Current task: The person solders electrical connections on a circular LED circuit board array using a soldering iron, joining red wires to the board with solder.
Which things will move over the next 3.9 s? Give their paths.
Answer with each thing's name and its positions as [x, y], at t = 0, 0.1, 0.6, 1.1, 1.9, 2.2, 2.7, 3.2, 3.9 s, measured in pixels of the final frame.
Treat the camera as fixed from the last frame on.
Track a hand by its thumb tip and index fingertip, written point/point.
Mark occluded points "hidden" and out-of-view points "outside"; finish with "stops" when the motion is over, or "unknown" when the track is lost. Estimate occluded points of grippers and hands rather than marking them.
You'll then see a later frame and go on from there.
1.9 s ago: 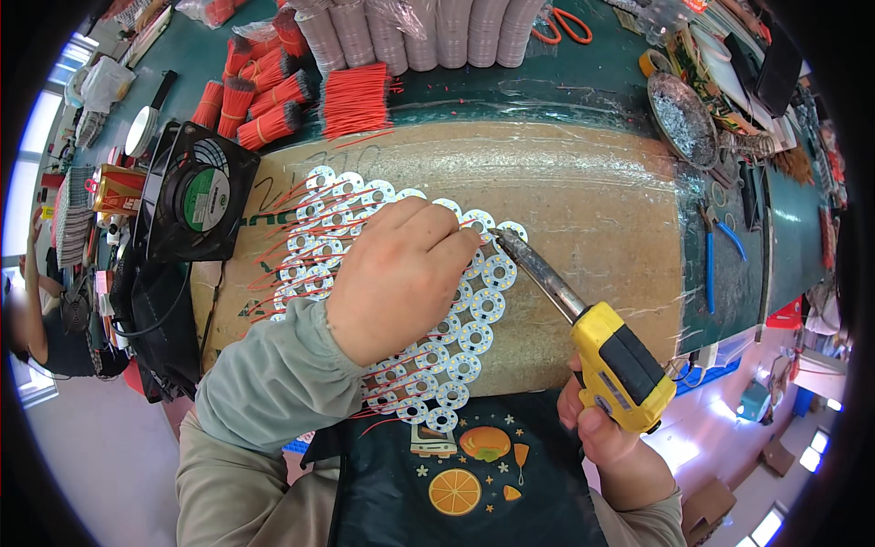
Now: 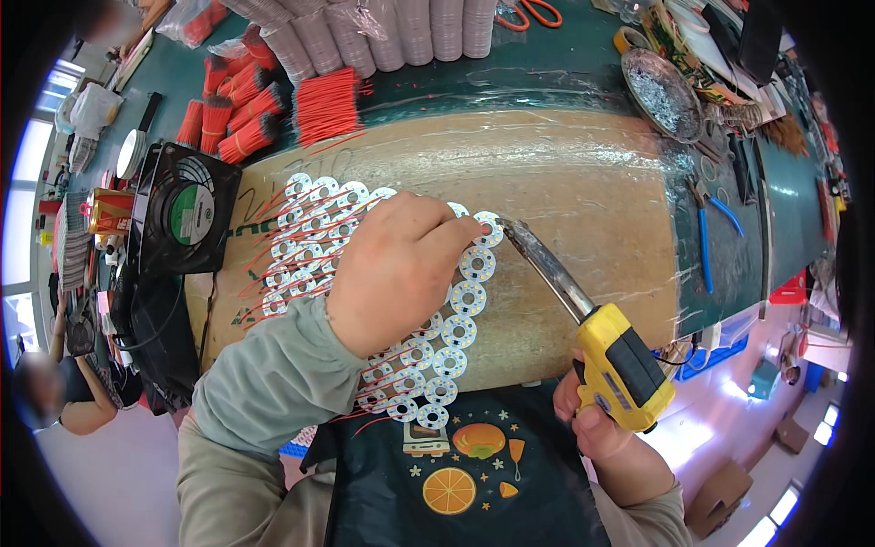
left hand: [456, 246]/[476, 231] [456, 244]/[475, 229] [456, 247]/[475, 228] [456, 247]/[475, 228] [443, 244]/[456, 227] [464, 251]/[476, 238] stops
right hand: [571, 411]/[571, 400] [567, 408]/[570, 403] [553, 403]/[553, 378] [552, 403]/[555, 381] [570, 413]/[569, 408] [560, 411]/[558, 391] [558, 412]/[556, 382] [564, 410]/[560, 382] [559, 414]/[558, 391]

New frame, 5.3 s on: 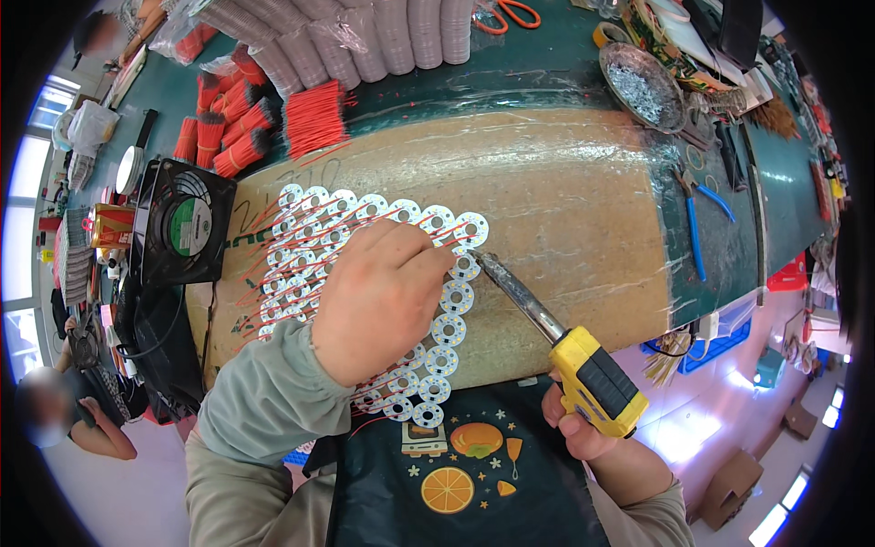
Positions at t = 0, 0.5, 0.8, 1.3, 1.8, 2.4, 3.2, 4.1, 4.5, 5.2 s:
yellow soldering gun: [576, 353] [572, 352] [592, 353] [648, 288] [645, 276] [641, 272] [643, 274] [645, 274] [633, 291] [586, 377]
small bunch of red wires: hidden hidden hidden hidden hidden hidden [338, 159] [416, 225] [455, 261] [468, 288]
left hand: [435, 272]/[447, 260] [434, 273]/[446, 261] [435, 273]/[447, 261] [372, 213]/[368, 193] [309, 142]/[304, 140] [309, 148]/[307, 144] [317, 173]/[322, 158] [304, 185]/[305, 174] [414, 274]/[437, 246] [433, 307]/[455, 276]
right hand: [547, 419]/[550, 383] [544, 418]/[546, 391] [558, 420]/[555, 388] [627, 375]/[611, 292] [625, 362]/[606, 285] [622, 363]/[603, 283] [621, 363]/[602, 284] [624, 367]/[601, 285] [604, 386]/[597, 305] [554, 431]/[565, 424]

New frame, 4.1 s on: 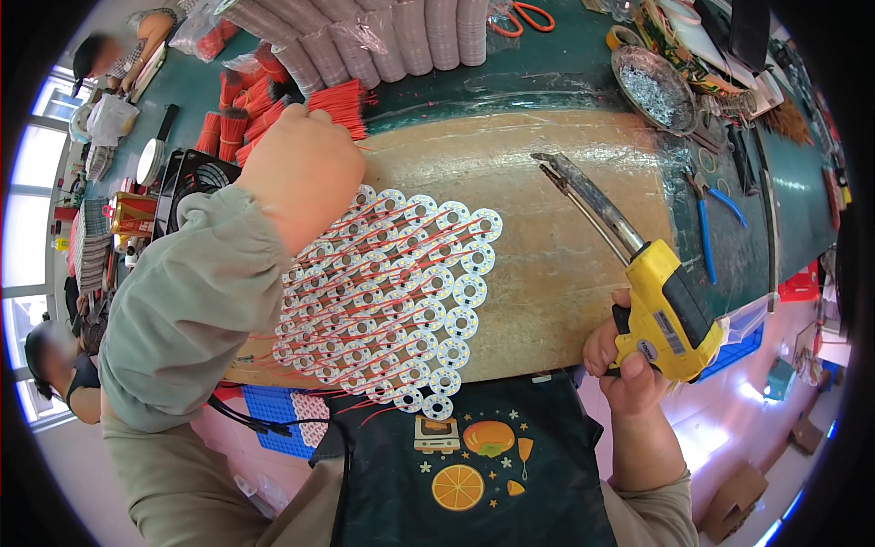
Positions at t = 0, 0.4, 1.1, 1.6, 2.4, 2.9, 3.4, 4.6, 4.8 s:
yellow soldering gun: [655, 273] [644, 291] [595, 378] [596, 371] [607, 371] [601, 385] [592, 389] [601, 385] [602, 387]
small bunch of red wires: [433, 221] [470, 255] [482, 283] [485, 285] [485, 283] [470, 304] stops
left hand: [325, 180]/[327, 169] [430, 267]/[453, 241] [447, 301]/[469, 271] [448, 303]/[472, 273] [445, 305]/[469, 273] [433, 321]/[455, 292] stops
right hand: [632, 365]/[613, 285] [612, 384]/[608, 305] [562, 430]/[573, 424] [563, 425]/[572, 423] [578, 428]/[579, 421] [569, 440]/[577, 430] [560, 439]/[573, 433] [568, 441]/[573, 435] [570, 439]/[575, 432]

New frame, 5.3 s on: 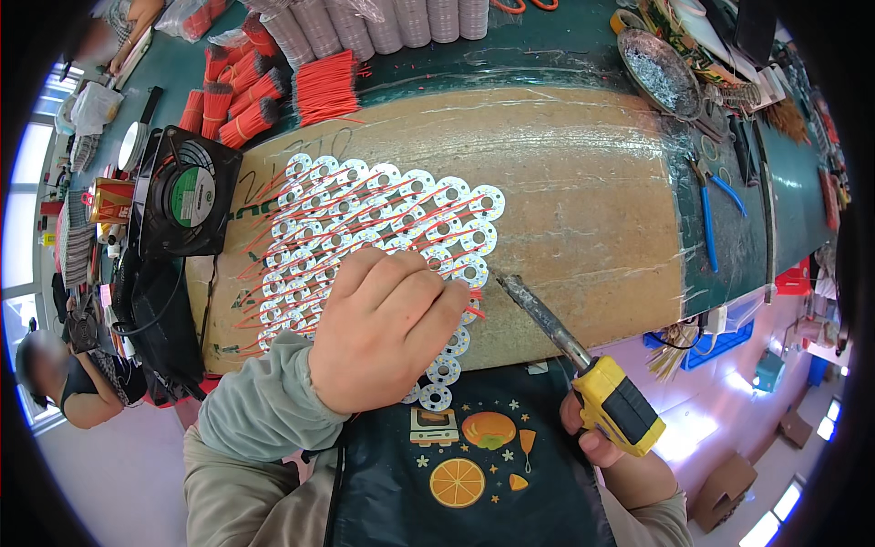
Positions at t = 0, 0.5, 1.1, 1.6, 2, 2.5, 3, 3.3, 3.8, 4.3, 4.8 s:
yellow soldering gun: [602, 380] [590, 384] [590, 381] [604, 382] [600, 390] [583, 397] [583, 394] [584, 395] [581, 393] [580, 393] [592, 397]
small bunch of red wires: [473, 310] [473, 303] [474, 299] [475, 300] [465, 330] [459, 324] stops
left hand: [430, 320]/[459, 291] [439, 318]/[463, 286] [439, 317]/[463, 283] [439, 314]/[463, 283] [425, 331]/[450, 307] stops
right hand: [568, 436]/[578, 429] [557, 435]/[577, 430] [559, 433]/[578, 431] [577, 438]/[578, 428] [569, 442]/[575, 432] [556, 453]/[557, 417] [556, 453]/[558, 415] [557, 453]/[559, 415] [555, 451]/[558, 412] [553, 453]/[559, 412] [560, 449]/[571, 433]

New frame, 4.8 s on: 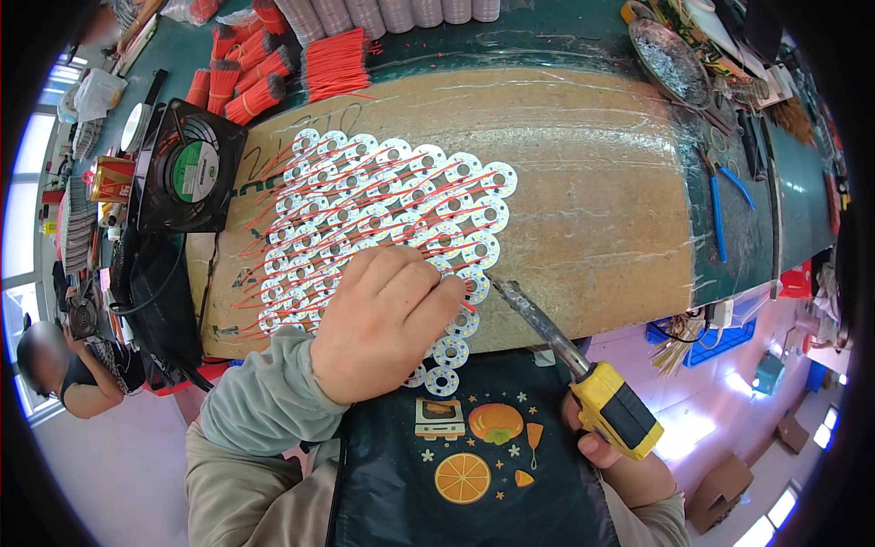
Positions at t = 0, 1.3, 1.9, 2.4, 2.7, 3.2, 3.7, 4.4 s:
yellow soldering gun: [600, 386] [596, 394] [599, 395] [601, 387] [601, 386] [597, 383] [579, 379] [569, 373]
white circular LED board array: [383, 246] [383, 246] [383, 246] [378, 237] [358, 209] stops
small bunch of red wires: [468, 306] [472, 315] [471, 313] [467, 300] [444, 266] [417, 313] [429, 293] [431, 295]
left hand: [428, 314]/[456, 285] [433, 321]/[459, 298] [435, 320]/[459, 296] [429, 308]/[454, 281] [406, 271]/[432, 248] [377, 321]/[398, 286] [400, 310]/[416, 277] [395, 305]/[417, 278]
right hand: [568, 439]/[579, 423] [568, 451]/[569, 409] [567, 453]/[570, 410] [573, 441]/[581, 423] [568, 441]/[577, 421] [565, 439]/[574, 420] [547, 440]/[547, 400] [542, 445]/[541, 394]

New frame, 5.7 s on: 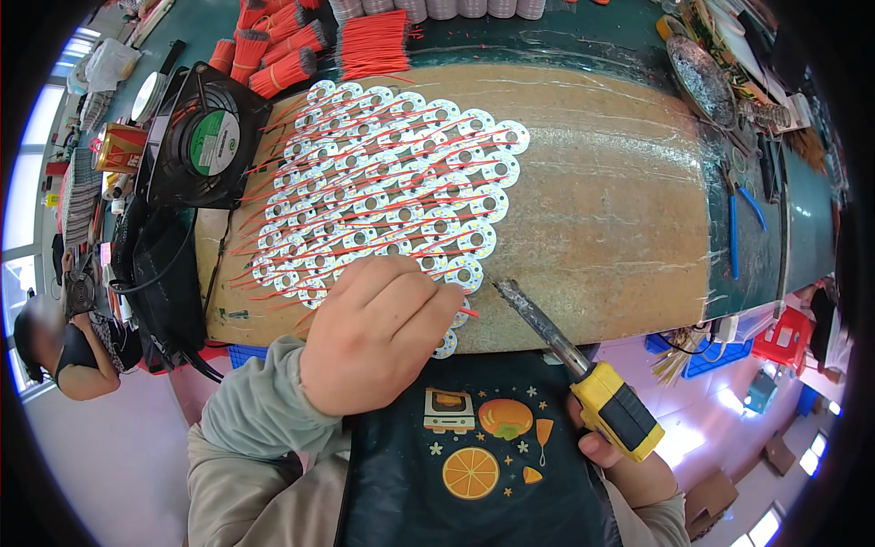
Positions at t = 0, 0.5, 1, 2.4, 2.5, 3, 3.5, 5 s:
yellow soldering gun: [599, 386] [591, 388] [594, 389] [582, 397] [582, 395] [593, 398] [603, 402] [595, 407]
small bunch of red wires: [466, 312] [468, 305] [469, 306] [449, 322] [449, 322] [448, 321] [439, 343] hidden
left hand: [424, 313]/[456, 293] [431, 309]/[459, 286] [430, 310]/[457, 286] [421, 332]/[435, 304] [412, 323]/[436, 305] [411, 324]/[437, 302] [410, 345]/[435, 323] [417, 340]/[444, 321]

